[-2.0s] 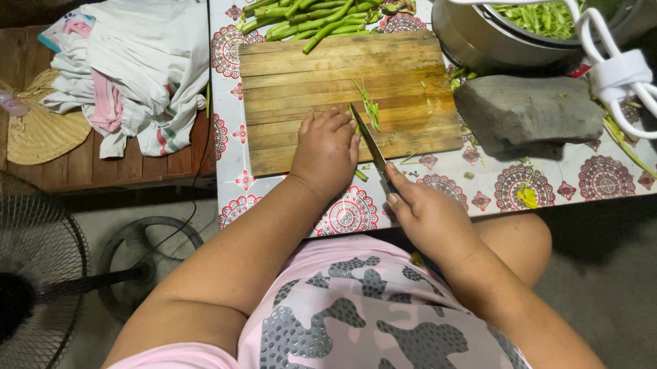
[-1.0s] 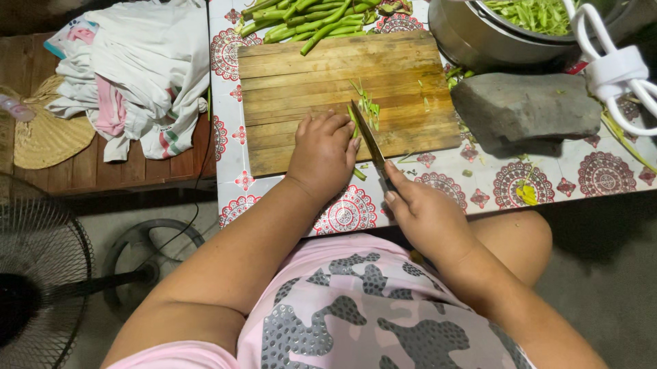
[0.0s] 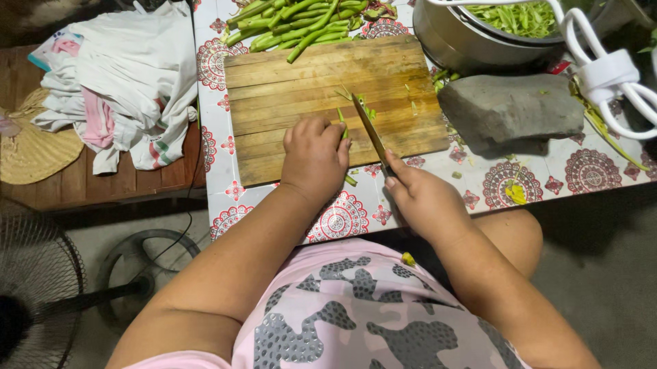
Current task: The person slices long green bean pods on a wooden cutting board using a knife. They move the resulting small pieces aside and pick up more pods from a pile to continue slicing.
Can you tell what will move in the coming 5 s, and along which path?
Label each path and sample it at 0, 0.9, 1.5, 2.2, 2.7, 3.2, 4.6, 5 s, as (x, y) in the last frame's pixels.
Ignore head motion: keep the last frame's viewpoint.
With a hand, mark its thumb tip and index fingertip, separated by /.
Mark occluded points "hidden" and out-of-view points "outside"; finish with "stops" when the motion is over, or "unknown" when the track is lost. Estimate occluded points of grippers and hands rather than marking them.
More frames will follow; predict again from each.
kitchen knife: (377, 144) (368, 154) (360, 138) (371, 160) (359, 139) (370, 158) (368, 161) (361, 148)
left hand: (347, 143)/(344, 127) (346, 153)/(347, 134) (348, 164)/(349, 134) (343, 162)/(350, 138) (344, 164)/(348, 138) (345, 159)/(350, 134) stops
right hand: (389, 184)/(386, 153) (383, 199)/(379, 165) (371, 175)/(367, 147) (390, 207)/(384, 171) (369, 178)/(366, 147) (385, 203)/(380, 168) (385, 210)/(380, 175) (371, 188)/(367, 155)

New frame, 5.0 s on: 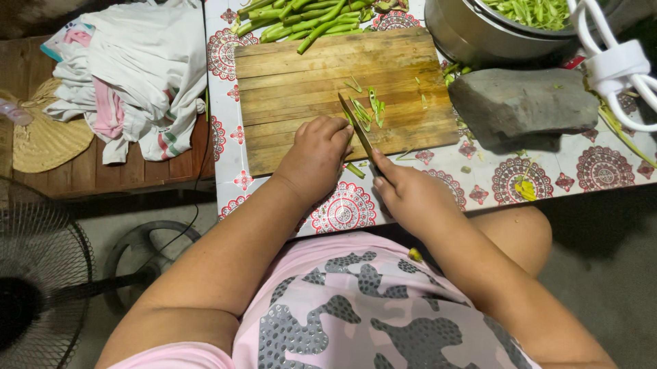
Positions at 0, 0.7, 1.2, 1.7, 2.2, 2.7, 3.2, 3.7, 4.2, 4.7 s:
kitchen knife: (365, 144) (372, 157) (363, 140) (372, 150) (371, 160) (372, 147) (371, 161) (359, 140) (366, 156) (357, 138)
right hand: (376, 183)/(371, 151) (388, 204)/(384, 171) (374, 182)/(370, 151) (386, 197)/(381, 161) (388, 208)/(383, 175) (384, 188)/(381, 154) (387, 208)/(382, 173) (371, 183)/(367, 152) (382, 204)/(378, 171) (367, 180)/(365, 149)

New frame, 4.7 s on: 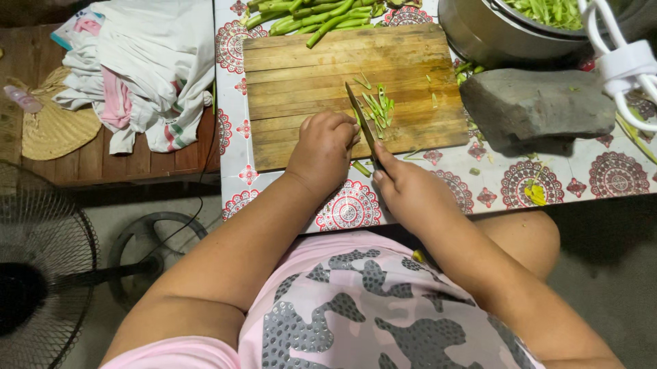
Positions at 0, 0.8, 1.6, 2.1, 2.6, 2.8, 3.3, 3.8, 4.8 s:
kitchen knife: (369, 134) (378, 157) (379, 157) (370, 144) (408, 112) (427, 115) (437, 119) (442, 130) (440, 114)
small heap of sliced bean pieces: (380, 109) (380, 109) (380, 109) (380, 109) (384, 103) (389, 112) (398, 95) stops
left hand: (354, 140)/(356, 132) (353, 134)/(355, 128) (357, 134)/(353, 133) (356, 134)/(354, 133) (364, 107)/(366, 109) (366, 104)/(368, 106) (334, 40)/(328, 33) (338, 45)/(337, 36) (303, 78)/(307, 73)
right hand: (377, 177)/(376, 145) (393, 207)/(390, 172) (394, 206)/(391, 173) (383, 189)/(379, 155) (423, 160)/(425, 123) (436, 173)/(441, 137) (441, 180)/(451, 141) (444, 186)/(454, 147) (445, 175)/(455, 138)

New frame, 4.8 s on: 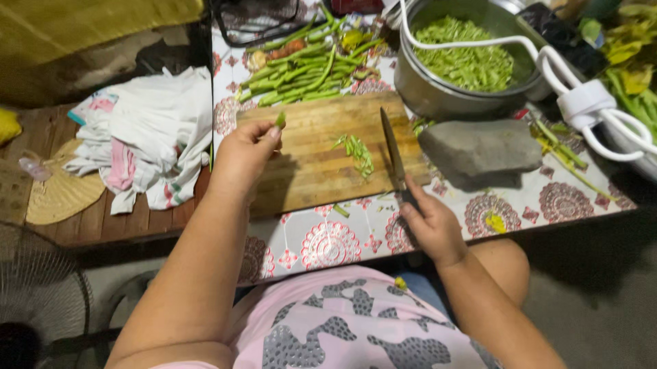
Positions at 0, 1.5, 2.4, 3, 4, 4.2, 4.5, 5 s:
kitchen knife: (395, 158) (345, 170) (339, 160) (342, 167) (339, 168) (339, 170) (332, 158) (343, 170)
long green bean pod: (280, 122) (327, 169) (331, 170) (330, 166) (330, 168) (330, 170) stops
left hand: (279, 132)/(283, 128) (326, 161)/(325, 149) (327, 164)/(329, 147) (326, 163)/(327, 143) (326, 167)/(323, 144) (327, 167)/(323, 144) (328, 168)/(324, 144) (328, 168)/(323, 151)
right hand: (405, 209)/(410, 177) (353, 204)/(355, 178) (344, 193)/(346, 169) (351, 205)/(349, 178) (348, 207)/(347, 179) (350, 210)/(348, 183) (337, 192)/(338, 166) (353, 207)/(350, 182)

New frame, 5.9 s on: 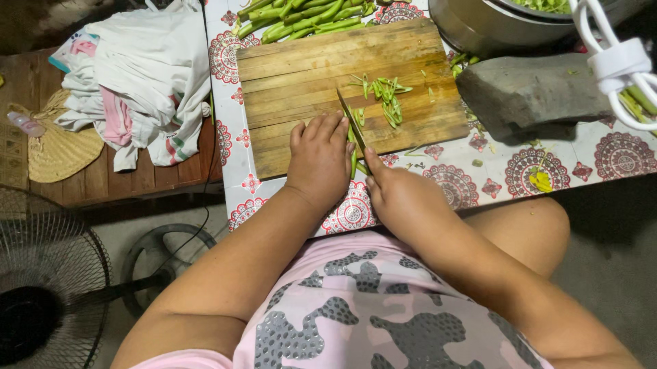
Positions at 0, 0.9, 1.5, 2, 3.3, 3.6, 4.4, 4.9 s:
kitchen knife: (359, 138) (365, 149) (373, 148) (369, 157) (365, 155) (365, 155) (366, 149) (362, 153)
left hand: (351, 147)/(345, 120) (349, 141)/(349, 126) (347, 141)/(347, 127) (347, 138)/(348, 130) (346, 138)/(342, 133) (345, 138)/(343, 134) stops
right hand: (370, 184)/(369, 152) (379, 197)/(376, 164) (386, 192)/(381, 159) (388, 204)/(382, 170) (385, 200)/(376, 166) (386, 203)/(378, 168) (383, 194)/(376, 162) (380, 201)/(374, 167)

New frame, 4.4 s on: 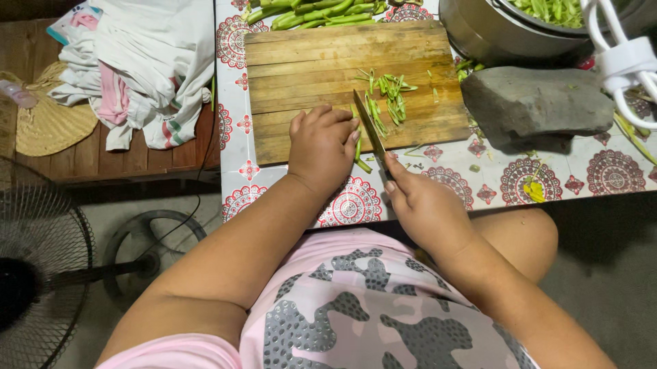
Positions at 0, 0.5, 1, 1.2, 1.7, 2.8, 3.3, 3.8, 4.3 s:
kitchen knife: (376, 140) (371, 145) (363, 135) (371, 147) (377, 144) (367, 134) (379, 146) (376, 151) (374, 148)
left hand: (355, 133)/(357, 125) (352, 136)/(355, 128) (352, 136)/(353, 125) (351, 136)/(352, 131) (360, 156)/(355, 126) (360, 155)/(357, 125) (361, 152)/(358, 130) (359, 149)/(358, 129) (359, 146)/(358, 136)
right hand: (389, 188)/(385, 154) (386, 195)/(382, 160) (377, 179)/(372, 150) (389, 192)/(382, 160) (392, 193)/(386, 158) (382, 177)/(377, 149) (394, 197)/(391, 162) (395, 199)/(388, 167) (389, 191)/(383, 160)

